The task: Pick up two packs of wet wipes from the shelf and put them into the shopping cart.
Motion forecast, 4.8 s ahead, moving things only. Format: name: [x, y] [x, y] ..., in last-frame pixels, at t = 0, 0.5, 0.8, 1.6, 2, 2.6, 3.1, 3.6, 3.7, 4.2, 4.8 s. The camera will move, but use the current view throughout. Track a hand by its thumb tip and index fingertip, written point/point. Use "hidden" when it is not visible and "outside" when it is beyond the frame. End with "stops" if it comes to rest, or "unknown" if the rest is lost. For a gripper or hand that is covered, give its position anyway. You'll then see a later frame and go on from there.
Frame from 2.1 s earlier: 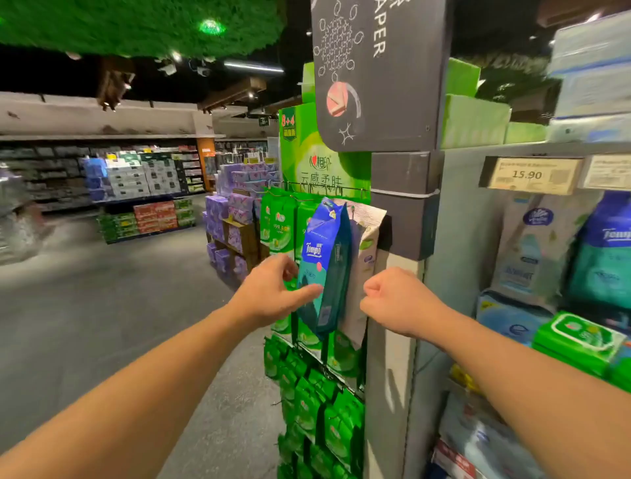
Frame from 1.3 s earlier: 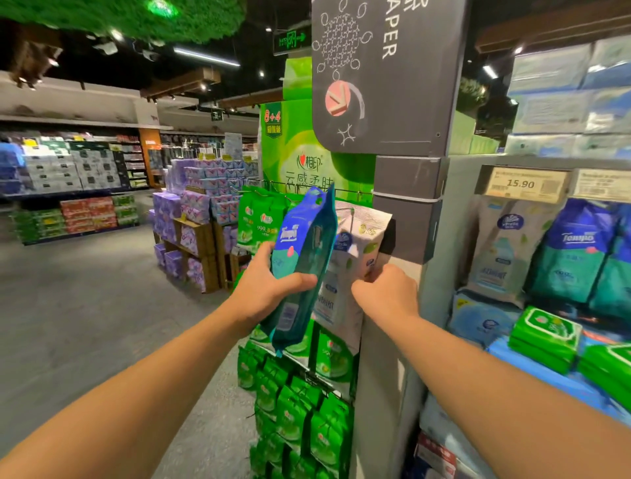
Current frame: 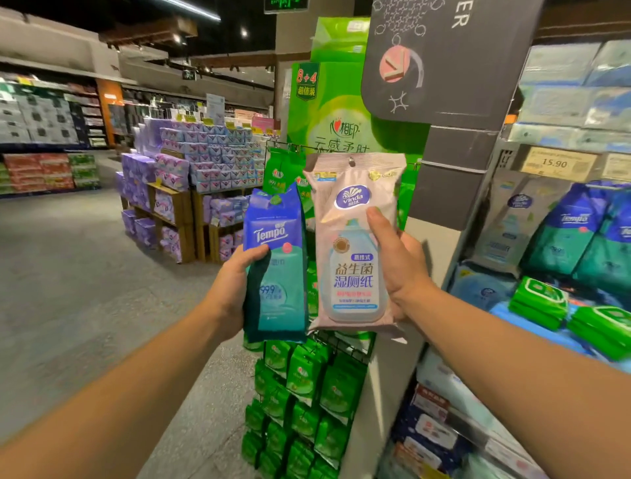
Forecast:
blue and teal Tempo wipes pack: [275, 265] [409, 333] outside hidden hidden hidden hidden hidden hidden hidden hidden
pale pink Vinda wipes pack: [355, 242] [507, 336] outside hidden hidden hidden hidden hidden hidden hidden hidden
left hand: [270, 249]/[278, 246] [400, 310]/[406, 307] outside unknown
right hand: [364, 215]/[359, 231] [548, 302]/[511, 313] outside unknown

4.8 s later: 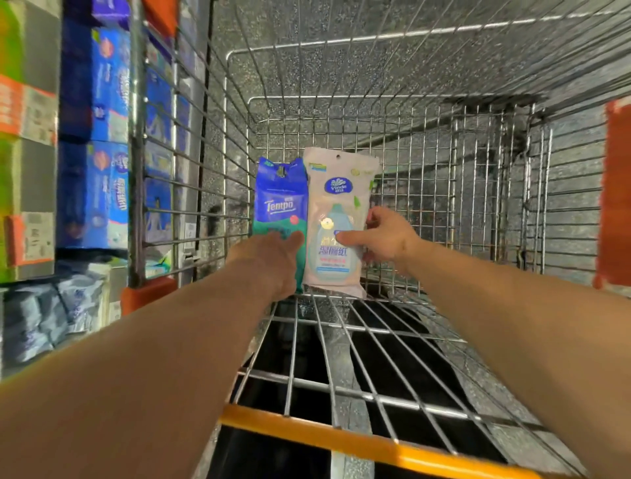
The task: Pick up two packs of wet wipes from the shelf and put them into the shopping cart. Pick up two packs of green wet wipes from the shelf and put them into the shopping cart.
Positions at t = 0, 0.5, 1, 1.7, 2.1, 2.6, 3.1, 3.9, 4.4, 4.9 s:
blue and teal Tempo wipes pack: [280, 219] [278, 233] stops
left hand: [282, 274]/[295, 243] [307, 280]/[282, 269] [220, 240]/[201, 239] unknown
right hand: [336, 241]/[355, 228] [371, 240]/[408, 258] [291, 168]/[401, 196] unknown

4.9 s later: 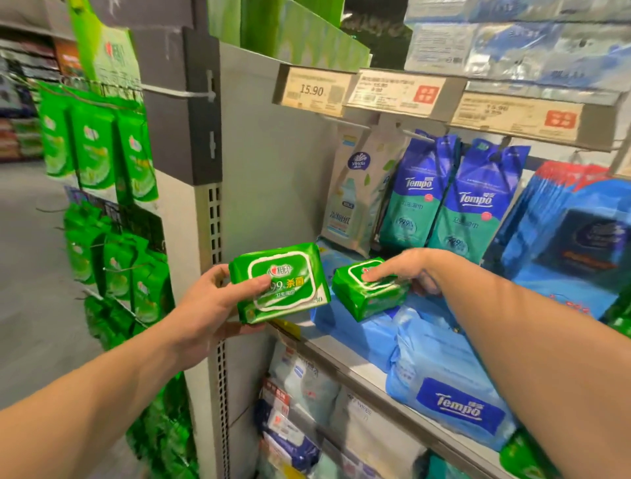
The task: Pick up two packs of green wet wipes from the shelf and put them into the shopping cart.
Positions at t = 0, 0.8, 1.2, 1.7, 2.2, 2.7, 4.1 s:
small green lidded wipes pack: [280, 282] [296, 315] [339, 363] outside hidden hidden hidden
small green lidded wipes pack: [370, 287] [369, 271] [363, 280] outside hidden hidden hidden
left hand: [275, 284]/[259, 269] [289, 315]/[278, 296] [322, 360]/[326, 316] outside unknown
right hand: [364, 280]/[377, 286] [357, 265]/[363, 265] [379, 298]/[369, 281] outside unknown

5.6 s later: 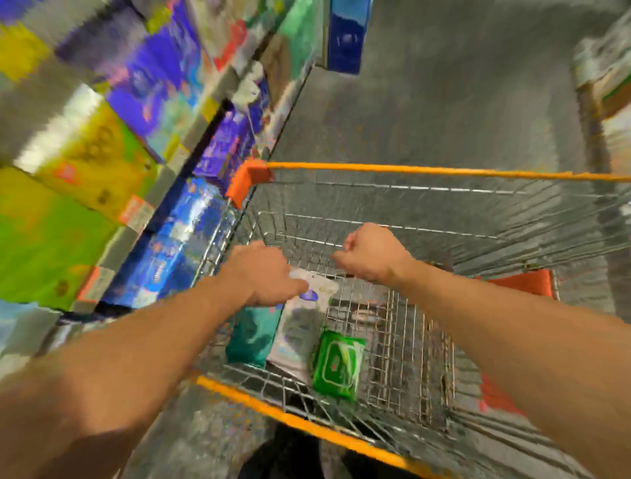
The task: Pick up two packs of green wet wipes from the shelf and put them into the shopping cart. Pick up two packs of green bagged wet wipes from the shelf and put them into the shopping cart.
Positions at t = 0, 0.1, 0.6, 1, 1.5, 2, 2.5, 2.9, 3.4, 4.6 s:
left hand: [311, 277]/[276, 279] [294, 254]/[259, 261] unknown
right hand: [337, 255]/[354, 266] [319, 232]/[344, 244] unknown

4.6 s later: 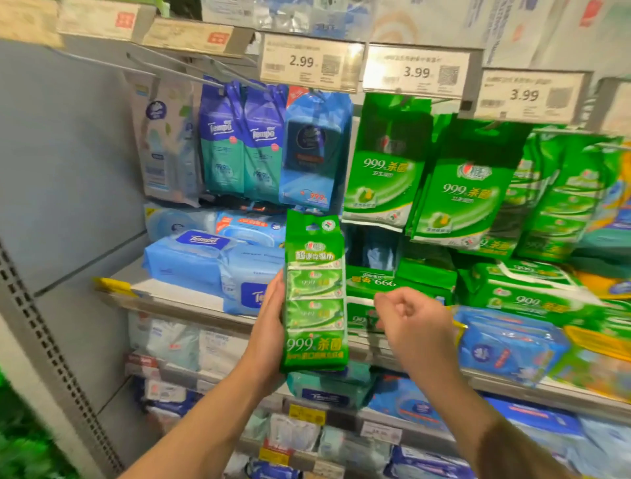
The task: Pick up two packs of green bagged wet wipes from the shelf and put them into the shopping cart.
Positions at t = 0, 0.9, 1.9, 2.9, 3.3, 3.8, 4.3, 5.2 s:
tall green bag of mini wipes: [314, 291] [347, 300] [346, 319] outside hidden hidden outside hidden
tall green bag of mini wipes: [426, 274] [420, 286] [413, 337] hidden hidden hidden hidden hidden
left hand: [286, 278]/[302, 271] [324, 279]/[342, 273] [326, 302]/[346, 298] outside unknown
right hand: [377, 297]/[382, 316] [427, 295]/[431, 300] [460, 313]/[434, 306] unknown

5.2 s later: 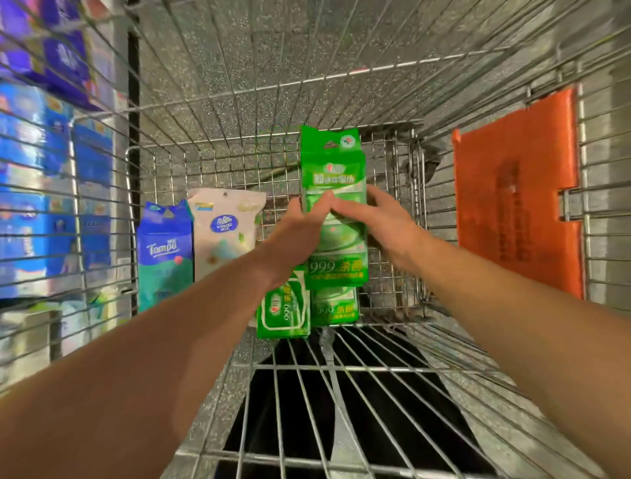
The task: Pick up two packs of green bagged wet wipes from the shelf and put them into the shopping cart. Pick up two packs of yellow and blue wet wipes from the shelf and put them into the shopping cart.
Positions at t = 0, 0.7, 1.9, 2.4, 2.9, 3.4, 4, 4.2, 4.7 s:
tall green bag of mini wipes: [334, 207] [337, 272] hidden hidden hidden hidden hidden hidden hidden
left hand: [327, 191]/[323, 198] [279, 220]/[274, 239] unknown
right hand: [329, 203]/[334, 201] [339, 271]/[354, 251] unknown

